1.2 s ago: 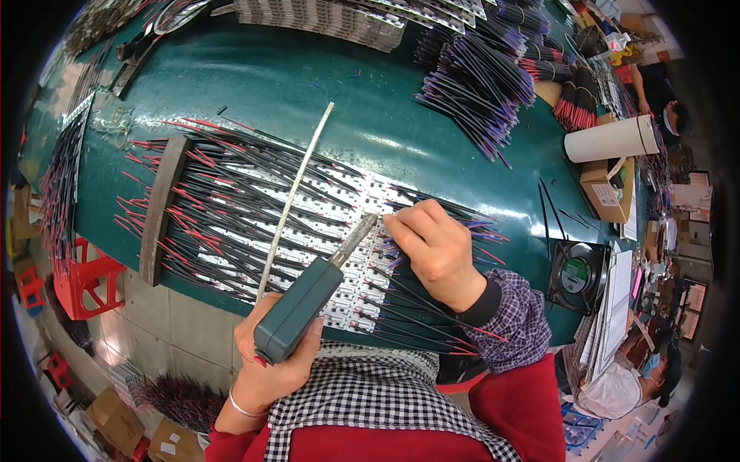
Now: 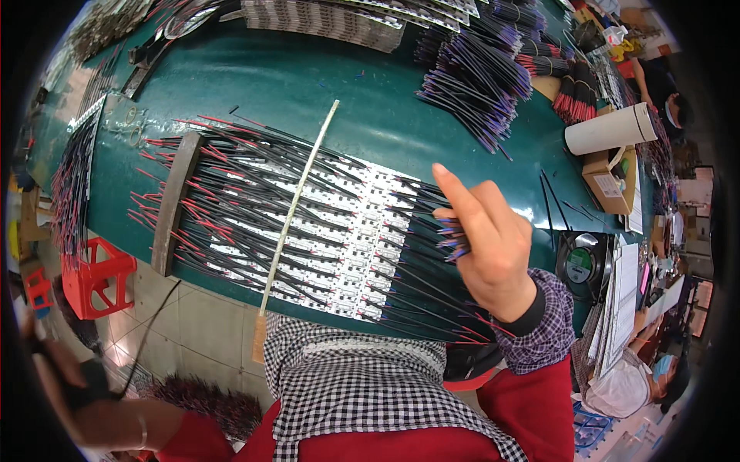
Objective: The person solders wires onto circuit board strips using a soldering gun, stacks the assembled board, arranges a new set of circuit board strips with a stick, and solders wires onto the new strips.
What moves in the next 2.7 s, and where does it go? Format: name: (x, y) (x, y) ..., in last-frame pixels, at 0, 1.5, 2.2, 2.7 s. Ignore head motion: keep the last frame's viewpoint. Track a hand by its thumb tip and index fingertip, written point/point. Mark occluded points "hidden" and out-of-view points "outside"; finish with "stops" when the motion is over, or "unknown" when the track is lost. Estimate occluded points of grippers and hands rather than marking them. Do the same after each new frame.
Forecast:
small bunch of black wires with purple tips: (453, 237) (391, 256) stops
right hand: (437, 227)/(423, 177) (402, 247)/(394, 224) stops

